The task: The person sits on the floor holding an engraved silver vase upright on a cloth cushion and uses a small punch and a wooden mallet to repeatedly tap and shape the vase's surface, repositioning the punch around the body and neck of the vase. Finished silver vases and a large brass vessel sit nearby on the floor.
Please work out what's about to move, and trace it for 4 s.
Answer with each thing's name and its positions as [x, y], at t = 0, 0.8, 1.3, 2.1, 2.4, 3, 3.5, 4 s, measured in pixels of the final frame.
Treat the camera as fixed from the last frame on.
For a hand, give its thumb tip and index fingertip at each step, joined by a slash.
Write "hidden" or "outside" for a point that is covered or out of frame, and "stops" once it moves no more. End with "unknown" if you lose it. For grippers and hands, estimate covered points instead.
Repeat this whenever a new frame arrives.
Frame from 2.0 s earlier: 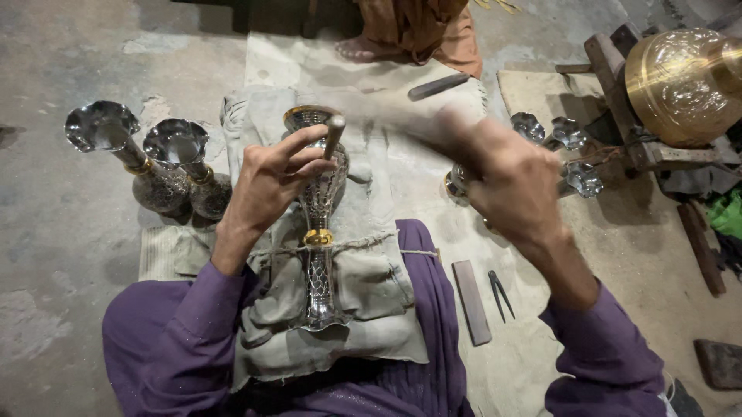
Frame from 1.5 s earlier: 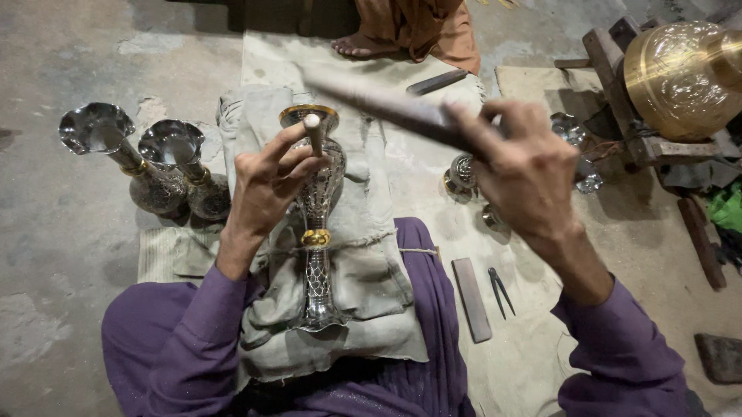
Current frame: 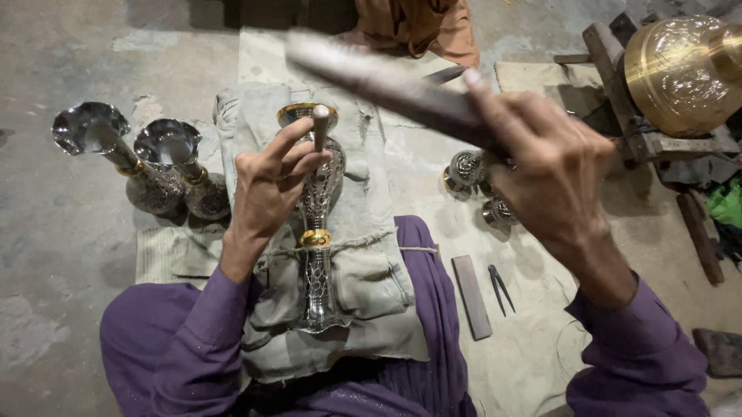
flat wooden mallet: [429, 104] [436, 81] [413, 95] [412, 133] [529, 183] [427, 187] [435, 198] [432, 198]
small engraving punch: [320, 132] [323, 131] [324, 133] [321, 140] [272, 103] [362, 173] [363, 182] [362, 167]
left hand: [324, 155]/[317, 118] [325, 156]/[317, 118] [323, 157]/[316, 120] [318, 157]/[316, 125] [286, 139]/[274, 93] [342, 176]/[369, 161] [341, 182]/[368, 172] [340, 164]/[369, 162]
right hand: [488, 127]/[477, 75] [473, 141]/[475, 72] [459, 144]/[441, 81] [459, 168]/[436, 109] [421, 255]/[441, 229] [416, 238]/[429, 220] [432, 228]/[442, 217] [421, 225]/[431, 220]

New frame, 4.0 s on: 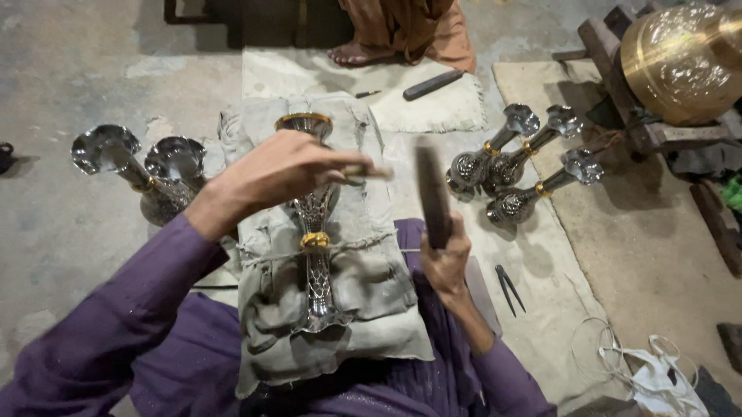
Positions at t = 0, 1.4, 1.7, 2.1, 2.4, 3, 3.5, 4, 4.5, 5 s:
flat wooden mallet: [432, 199] [460, 195] [443, 202] [451, 189] [475, 196] [439, 202] [454, 204] [472, 208] [479, 209] [474, 202]
small engraving punch: [362, 173] [363, 174] [366, 175] [369, 175] [370, 176] [372, 177] [371, 179] [371, 181] [371, 183] [321, 132]
left hand: [339, 170]/[368, 167] [339, 184]/[365, 165] [342, 185]/[368, 166] [343, 184]/[369, 166] [343, 182]/[368, 167] [344, 183]/[372, 166] [342, 182]/[368, 169] [341, 183]/[372, 169] [346, 185]/[374, 172] [318, 156]/[323, 131]
right hand: [423, 227]/[433, 221] [443, 226]/[454, 206] [436, 232]/[450, 203] [436, 226]/[448, 204] [437, 232]/[458, 208] [438, 240]/[447, 217] [434, 241]/[446, 223] [441, 240]/[459, 220] [438, 243]/[459, 220] [439, 253]/[455, 220]

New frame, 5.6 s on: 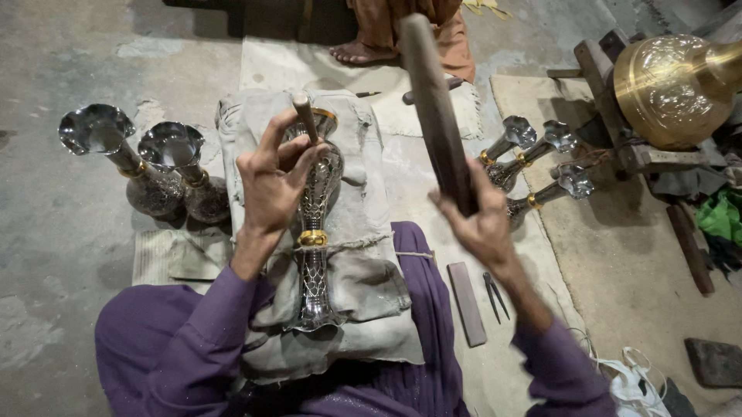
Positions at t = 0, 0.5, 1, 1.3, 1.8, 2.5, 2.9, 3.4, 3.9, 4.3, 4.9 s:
flat wooden mallet: [439, 127] [445, 71] [430, 87] [442, 60] [430, 58] [435, 52] [434, 81] [418, 74] [414, 86] [434, 91] [428, 101]
small engraving punch: [308, 123] [310, 122] [310, 121] [306, 120] [305, 118] [308, 111] [311, 109] [313, 111] [317, 116] [329, 123] [329, 122]
left hand: [323, 142]/[308, 109] [326, 149]/[304, 104] [322, 143]/[300, 103] [322, 144]/[301, 107] [320, 141]/[300, 102] [322, 137]/[302, 97] [320, 140]/[303, 103] [321, 144]/[305, 109] [324, 145]/[313, 112] [334, 145]/[325, 108] [327, 151]/[326, 111]
right hand: [435, 195]/[448, 163] [470, 116]/[479, 58] [488, 114]/[462, 46] [483, 105]/[478, 28] [482, 104]/[468, 34] [486, 94]/[470, 25] [477, 85]/[445, 49] [465, 88]/[432, 48] [470, 99]/[433, 56] [479, 137]/[470, 77] [483, 119]/[469, 78]

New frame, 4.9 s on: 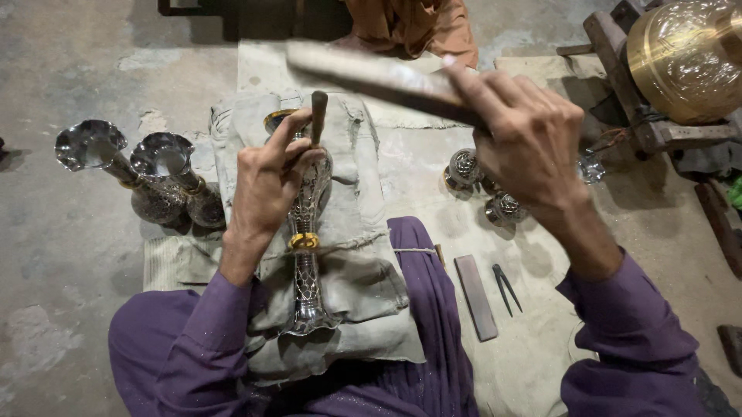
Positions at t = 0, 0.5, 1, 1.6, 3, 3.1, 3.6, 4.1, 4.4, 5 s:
flat wooden mallet: [417, 93] [417, 78] [430, 100] [442, 67] [424, 111] [412, 129] [308, 338] [461, 242] [446, 206] [393, 147]
small engraving punch: [318, 122] [310, 120] [310, 118] [312, 114] [293, 119] [258, 138] [256, 236] [266, 193] [290, 169] [293, 176]
left hand: [318, 151]/[313, 110] [317, 148]/[306, 108] [317, 144]/[305, 109] [317, 145]/[302, 101] [303, 141]/[291, 107] [273, 147]/[248, 115] [290, 254]/[255, 224] [284, 208]/[258, 179] [305, 189]/[281, 154] [299, 191]/[279, 161]
right hand: [477, 107]/[458, 65] [479, 104]/[469, 53] [488, 112]/[456, 74] [487, 114]/[483, 46] [483, 144]/[465, 99] [449, 177]/[443, 139] [361, 335]/[336, 304] [391, 282]/[404, 267] [380, 273]/[389, 262] [432, 158]/[402, 128]

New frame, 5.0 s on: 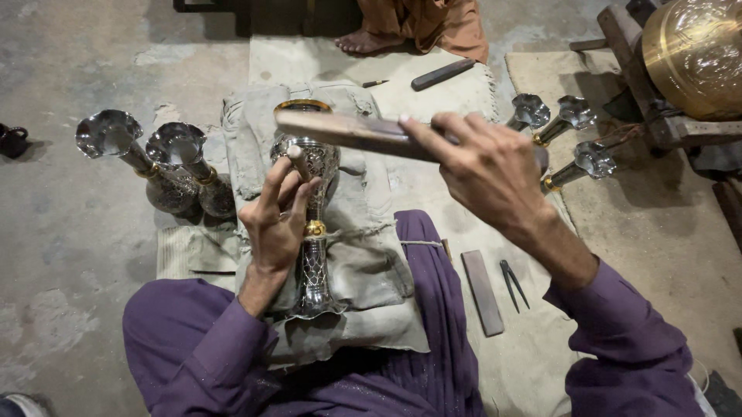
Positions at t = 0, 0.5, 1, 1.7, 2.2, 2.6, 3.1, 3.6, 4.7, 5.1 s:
flat wooden mallet: [400, 139] [395, 138] [390, 134] [398, 136] [397, 132] [395, 118] [392, 126] [410, 139] [368, 139] [313, 319]
small engraving punch: [301, 167] [302, 170] [302, 168] [306, 168] [306, 163] [307, 161] [309, 159] [305, 164] [259, 173] [260, 229]
left hand: [307, 182]/[288, 152] [311, 184]/[285, 154] [310, 184]/[288, 155] [314, 183]/[292, 154] [315, 183]/[294, 150] [315, 183]/[295, 149] [317, 183]/[299, 147] [316, 185]/[292, 151] [276, 176]/[253, 159] [290, 244]/[256, 214]
right hand: [439, 151]/[409, 120] [431, 136]/[400, 105] [437, 136]/[409, 104] [452, 142]/[421, 108] [450, 142]/[427, 102] [447, 150]/[420, 104] [449, 153]/[421, 106] [452, 148]/[411, 106] [438, 155]/[415, 112] [372, 325]/[356, 295]

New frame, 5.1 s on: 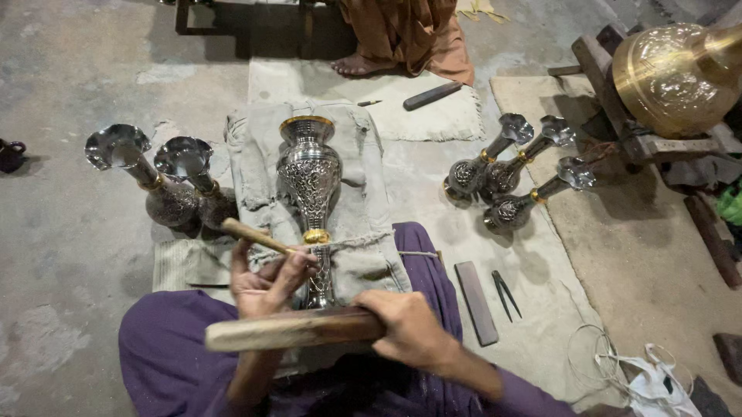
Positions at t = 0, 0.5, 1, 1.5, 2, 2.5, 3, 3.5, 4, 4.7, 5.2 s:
flat wooden mallet: [313, 329] [288, 358] [463, 231] [415, 215] [444, 177] [451, 174] [447, 193] [446, 210] [423, 205] [435, 216] [446, 180]
small engraving punch: [262, 240] [280, 240] [323, 165] [350, 177] [351, 174] [351, 177] [353, 180] [353, 182] [356, 183] [357, 184] [357, 177]
left hand: [291, 254]/[258, 225] [303, 260]/[278, 228] [320, 196]/[320, 143] [334, 200]/[352, 166] [333, 202]/[350, 164] [333, 204]/[350, 164] [328, 203]/[352, 171] [330, 202]/[353, 169] [331, 203]/[355, 173] [330, 209]/[354, 173] [337, 201]/[357, 166]
right hand: [371, 334]/[355, 303] [351, 335]/[342, 310] [395, 292]/[405, 277] [427, 245]/[426, 202] [453, 218]/[460, 175] [450, 221]/[467, 175] [450, 225]/[455, 183] [448, 236]/[453, 191] [444, 241]/[448, 198] [434, 240]/[443, 195] [433, 218]/[444, 180]

